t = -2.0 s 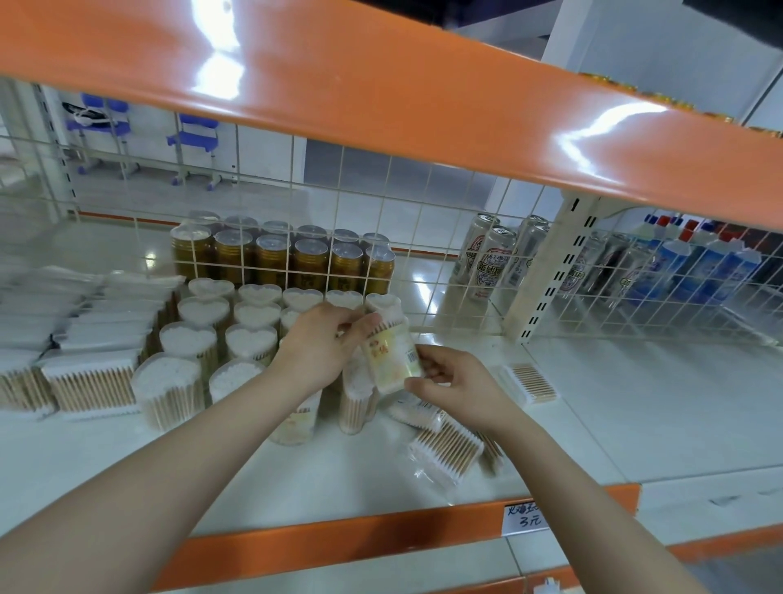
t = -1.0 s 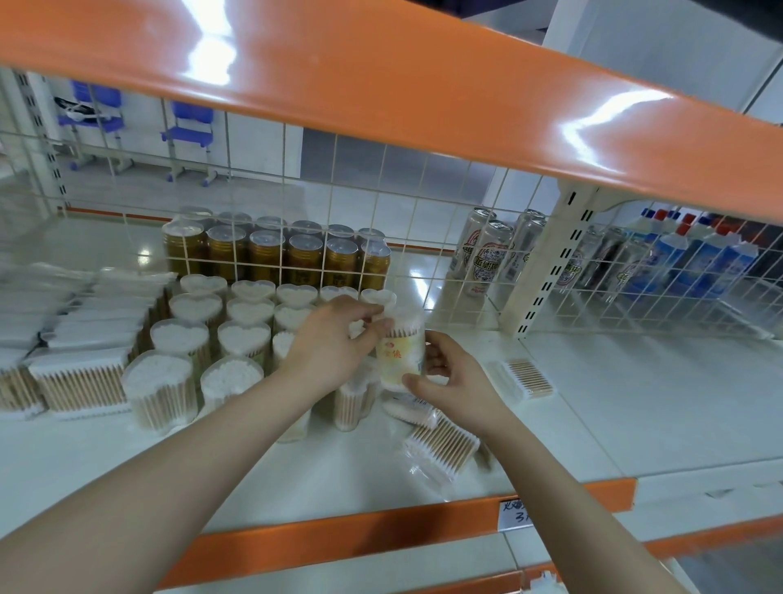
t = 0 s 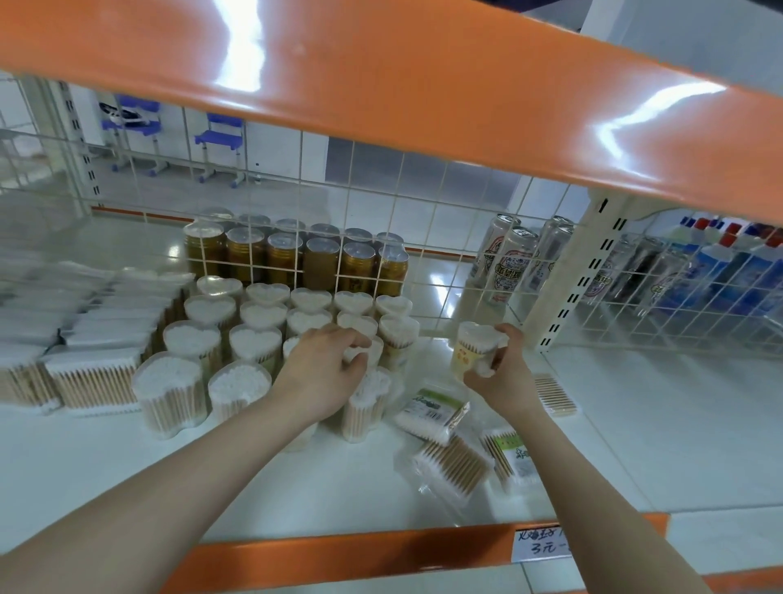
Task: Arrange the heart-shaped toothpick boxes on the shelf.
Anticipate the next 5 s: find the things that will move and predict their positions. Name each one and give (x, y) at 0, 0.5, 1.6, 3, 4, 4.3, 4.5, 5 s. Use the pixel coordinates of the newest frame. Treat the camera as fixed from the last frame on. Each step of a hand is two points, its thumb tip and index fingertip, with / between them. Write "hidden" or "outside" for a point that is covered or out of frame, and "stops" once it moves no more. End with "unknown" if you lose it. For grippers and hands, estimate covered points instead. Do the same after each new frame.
heart-shaped box of swabs: (476, 350) (483, 355) (438, 369) (405, 363) stops
green-label cotton swab packet: (432, 414) (432, 414) (432, 414) (432, 414) (432, 414) (432, 414) (432, 414) (419, 509)
left hand: (362, 347)/(371, 336) (362, 347)/(369, 336) (377, 357)/(376, 331) (376, 358)/(372, 338) (374, 387)/(372, 364) (354, 408)/(356, 391) (349, 419)/(350, 409) (340, 448)/(344, 435)
right hand: (464, 374)/(494, 327) (474, 372)/(502, 335) (432, 373)/(442, 349) (402, 369)/(416, 343) (427, 392)/(435, 362) (413, 436)/(421, 391) (407, 455)/(421, 395) (411, 455)/(429, 387)

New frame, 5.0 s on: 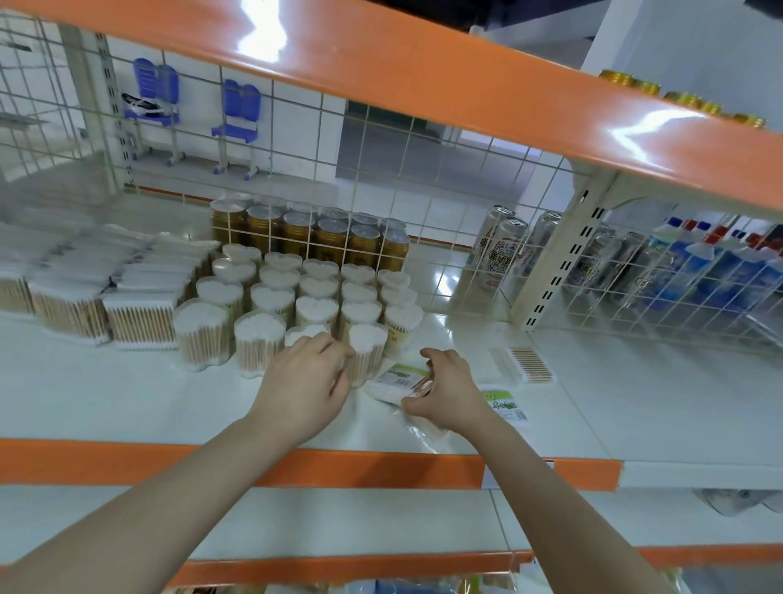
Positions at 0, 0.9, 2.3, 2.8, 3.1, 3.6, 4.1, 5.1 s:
green-label cotton swab packet: (399, 383) (402, 392) (326, 398) (274, 411) (218, 400) (130, 373) (83, 361) (59, 381)
left hand: (341, 374)/(345, 371) (327, 397)/(340, 377) (294, 411)/(296, 399) (243, 432)/(250, 408) (185, 423)/(184, 398) (85, 393)/(103, 374) outside/(13, 353) outside
right hand: (401, 397)/(420, 345) (401, 421)/(431, 373) (351, 433)/(356, 348) (320, 387)/(305, 362) (271, 373)/(259, 356) (196, 346)/(179, 333) (140, 353)/(131, 337) (112, 374)/(98, 350)

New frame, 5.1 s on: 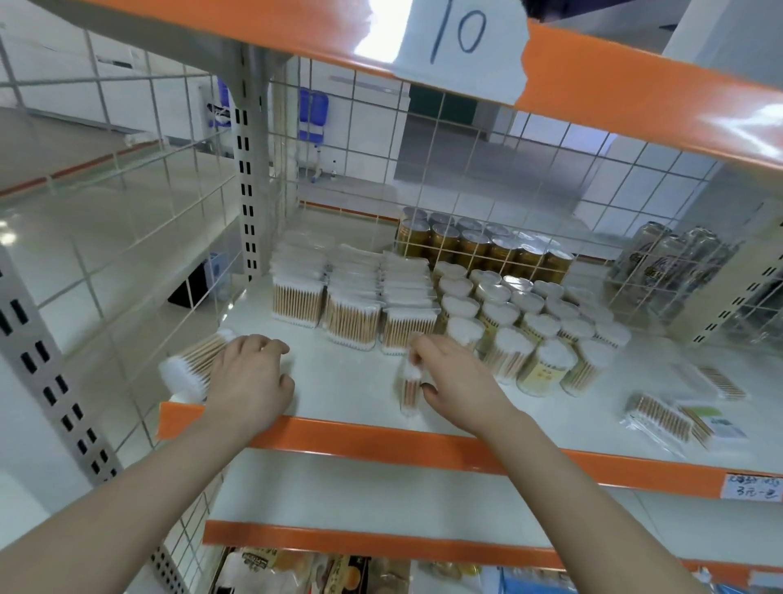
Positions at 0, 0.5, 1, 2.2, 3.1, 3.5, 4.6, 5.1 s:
green-label cotton swab packet: (411, 382) (403, 375) (362, 360) (288, 310) stops
heart-shaped box of swabs: (196, 365) (190, 369) (181, 368) (241, 355) (281, 365) (323, 374) (467, 397) (489, 390)
left hand: (282, 366)/(285, 336) (268, 367)/(265, 329) (254, 361)/(249, 325) (243, 343)/(230, 314) (273, 365)/(260, 352) (315, 374)/(313, 340) (459, 364)/(447, 343) (479, 375)/(484, 344)
right hand: (428, 377)/(416, 357) (428, 368)/(411, 343) (384, 369)/(374, 339) (305, 300)/(296, 277) (366, 352)/(353, 332) (390, 365)/(378, 346) (479, 411)/(477, 370) (501, 411)/(496, 377)

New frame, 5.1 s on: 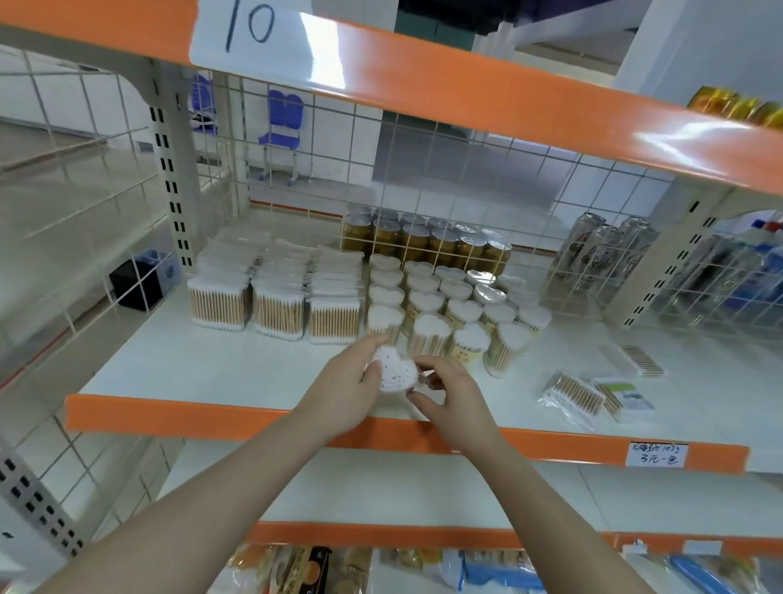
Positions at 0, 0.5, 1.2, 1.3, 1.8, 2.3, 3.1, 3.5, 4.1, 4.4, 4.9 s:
heart-shaped box of swabs: (396, 371) (404, 369) (390, 381) (390, 382) (398, 383) (420, 381) (471, 385) (474, 387) (551, 374) (576, 355) (563, 344)
left hand: (378, 355)/(389, 327) (386, 353)/(397, 324) (368, 353)/(375, 340) (367, 353)/(373, 341) (376, 358)/(382, 346) (382, 362)/(387, 343) (398, 380)/(402, 358) (405, 370)/(410, 350) (454, 350)/(452, 351) (486, 349)/(489, 350) (514, 358)/(515, 354)
right hand: (408, 391)/(405, 359) (406, 385)/(402, 362) (406, 384)/(399, 346) (407, 385)/(397, 349) (408, 388)/(402, 348) (416, 399)/(430, 352) (463, 401)/(477, 352) (468, 390)/(479, 349) (550, 377)/(562, 341) (571, 350)/(588, 321) (551, 332)/(568, 317)

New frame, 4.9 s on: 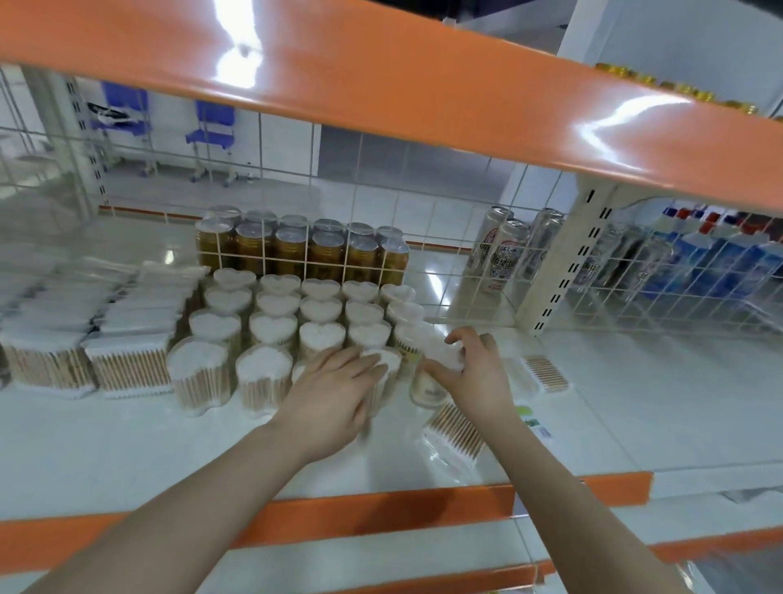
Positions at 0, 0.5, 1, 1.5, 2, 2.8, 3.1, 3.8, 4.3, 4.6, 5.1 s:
green-label cotton swab packet: (454, 434) (454, 434) (454, 434) (454, 434) (454, 434) (453, 446) (443, 448) (435, 461) (427, 420) (410, 407) (405, 408)
left hand: (363, 400)/(379, 389) (368, 395)/(379, 388) (362, 408)/(374, 384) (365, 411)/(376, 388) (395, 408)/(398, 405) (375, 482)/(387, 470) (361, 483)/(371, 480) (367, 443)/(380, 419) (382, 433)/(374, 384) (398, 440)/(380, 387) (385, 437)/(390, 403)
right hand: (423, 357)/(446, 336) (436, 383)/(443, 347) (425, 378)/(437, 353) (421, 373)/(433, 355) (470, 401)/(463, 380) (450, 470)/(444, 412) (442, 462)/(435, 412) (446, 480)/(428, 438) (451, 417)/(439, 398) (440, 393)/(433, 372) (437, 377)/(425, 371)

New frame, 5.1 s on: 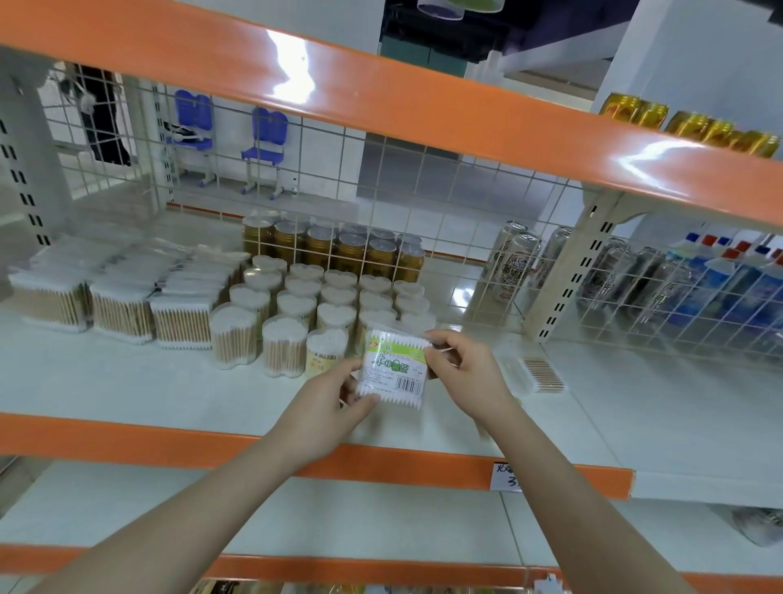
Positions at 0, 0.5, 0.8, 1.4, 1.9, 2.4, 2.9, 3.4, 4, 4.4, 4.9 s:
green-label cotton swab packet: (394, 367) (380, 373) (360, 391) (295, 405) (279, 412) (270, 434) (268, 430) (278, 430) (240, 408) (154, 333) (139, 326)
left hand: (376, 392)/(383, 364) (358, 394)/(358, 363) (301, 387)/(303, 358) (211, 384)/(222, 358) (167, 379)/(184, 354) (102, 380)/(127, 364) (122, 383)/(145, 371) (161, 388)/(183, 372) (158, 380)/(175, 365) (95, 352)/(114, 336) (111, 345)/(137, 318)
right hand: (425, 347)/(414, 339) (408, 361)/(410, 351) (385, 383)/(387, 371) (305, 392)/(298, 370) (309, 399)/(278, 368) (282, 393)/(264, 374) (269, 410)/(278, 402) (270, 418)/(285, 383) (248, 389)/(251, 369) (183, 328)/(181, 306) (181, 344)/(175, 322)

